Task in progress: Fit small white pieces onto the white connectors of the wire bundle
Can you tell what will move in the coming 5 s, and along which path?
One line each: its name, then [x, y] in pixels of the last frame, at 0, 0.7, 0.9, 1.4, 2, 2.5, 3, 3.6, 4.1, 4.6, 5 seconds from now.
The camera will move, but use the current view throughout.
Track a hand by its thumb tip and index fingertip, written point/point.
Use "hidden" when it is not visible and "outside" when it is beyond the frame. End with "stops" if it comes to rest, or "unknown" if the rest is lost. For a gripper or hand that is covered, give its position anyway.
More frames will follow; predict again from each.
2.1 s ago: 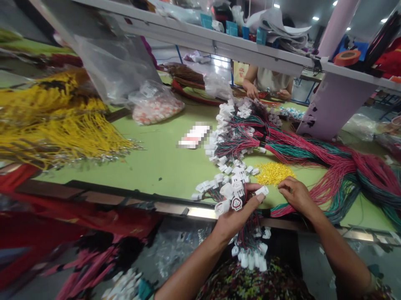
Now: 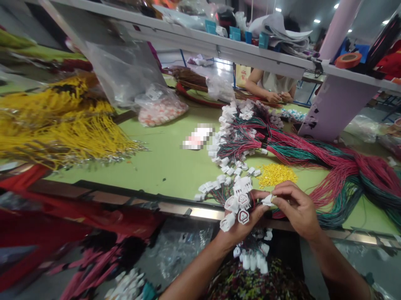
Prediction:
wire bundle with white connectors: [245, 219] [244, 219] [246, 220] [249, 220] [249, 216] [248, 216] [248, 219] [248, 223] [248, 224] [251, 226] [251, 227]
right hand: [274, 199]/[272, 197] [282, 235]/[277, 235] [279, 245]/[276, 240] [275, 194]/[273, 191] [293, 190]/[290, 192] [292, 189]/[289, 192] [289, 194]/[287, 198] [277, 202]/[277, 201] [275, 203]/[274, 202] [275, 202]/[275, 196] [282, 215]/[280, 212]

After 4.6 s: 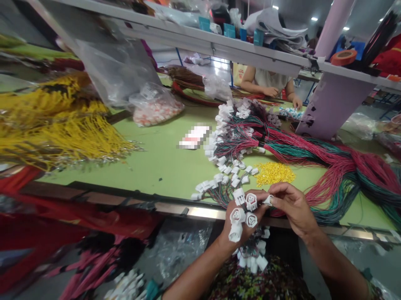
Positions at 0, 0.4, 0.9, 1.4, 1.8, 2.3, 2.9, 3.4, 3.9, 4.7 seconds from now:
wire bundle with white connectors: [247, 224] [248, 225] [256, 228] [248, 229] [246, 228] [244, 226] [240, 225] [239, 225] stops
left hand: [267, 204]/[269, 199] [271, 208]/[272, 198] [270, 218]/[273, 225] [268, 219]/[269, 212] [265, 210]/[267, 204] [262, 210]/[263, 203] [260, 207]/[260, 202] stops
right hand: [271, 200]/[272, 194] [279, 213]/[277, 210] [275, 221]/[271, 210] [278, 209]/[272, 207] [275, 187]/[274, 188] [273, 188]/[270, 189] [271, 192]/[268, 194] [269, 190]/[266, 192] [268, 203]/[260, 205] [267, 203]/[262, 204]

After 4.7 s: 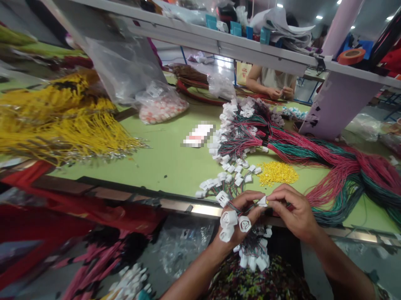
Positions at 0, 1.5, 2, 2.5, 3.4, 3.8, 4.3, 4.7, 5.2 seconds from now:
small yellow insert: hidden hidden hidden hidden hidden [266, 191] [266, 196] [264, 201] hidden
left hand: [263, 207]/[264, 200] [265, 224]/[269, 206] [264, 219]/[266, 206] [260, 206]/[261, 198] [259, 204]/[259, 196] [260, 203]/[259, 195] [259, 204]/[259, 196] [259, 207]/[262, 199] [262, 209]/[265, 201]
right hand: [271, 202]/[266, 203] [267, 222]/[268, 217] [273, 201]/[272, 201] [274, 188]/[269, 189] [271, 191]/[269, 196] [269, 192]/[270, 194] [271, 195]/[266, 196] [270, 206]/[263, 204] [265, 202]/[266, 199]

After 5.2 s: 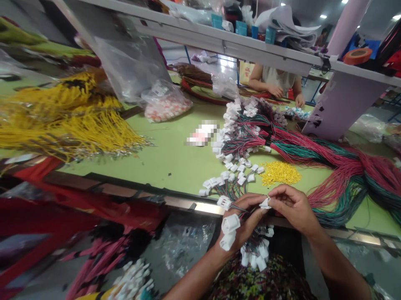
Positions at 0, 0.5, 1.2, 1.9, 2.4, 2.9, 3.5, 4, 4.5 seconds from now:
left hand: [264, 208]/[268, 200] [268, 210]/[269, 197] [270, 216]/[272, 205] [267, 208]/[269, 202] stops
right hand: [268, 202]/[269, 199] [279, 222]/[278, 219] [271, 214]/[267, 209] [278, 186]/[275, 186] [274, 184]/[273, 186] [275, 203]/[272, 205] [271, 203]/[272, 199] [272, 200]/[270, 200] [273, 200]/[272, 202]

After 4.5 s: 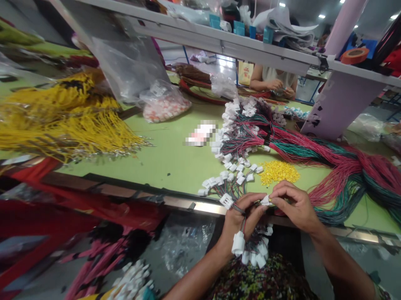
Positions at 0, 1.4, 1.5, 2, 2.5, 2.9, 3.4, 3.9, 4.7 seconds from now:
left hand: [264, 206]/[267, 199] [246, 191]/[256, 205] [258, 198]/[263, 214] [262, 207]/[259, 197] [245, 198]/[242, 189] [246, 197]/[244, 190] [259, 198]/[256, 193] [262, 199]/[258, 194] [263, 207]/[265, 200]
right hand: [272, 199]/[270, 201] [274, 253]/[271, 250] [270, 238]/[268, 233] [258, 202]/[257, 196] [264, 190]/[261, 192] [259, 192]/[257, 195] [264, 196]/[265, 195] [268, 198]/[262, 196] [271, 202]/[268, 204]

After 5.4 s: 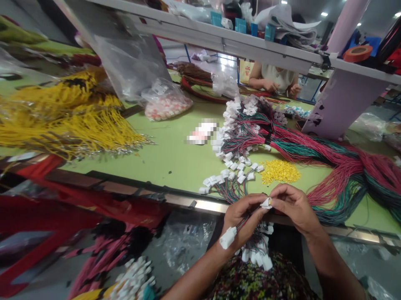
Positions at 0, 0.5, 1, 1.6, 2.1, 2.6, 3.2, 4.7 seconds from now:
left hand: [266, 208]/[268, 200] [266, 207]/[268, 200] [267, 207]/[267, 199] [266, 209]/[269, 201] [270, 210]/[271, 202] [267, 195]/[275, 191] [276, 215]/[279, 205] [262, 202]/[264, 194]
right hand: [270, 202]/[271, 199] [271, 202]/[271, 201] [273, 201]/[270, 202] [273, 203]/[271, 205] [272, 208]/[270, 200] [279, 251]/[277, 247] [277, 209]/[273, 203] [271, 198]/[265, 198]

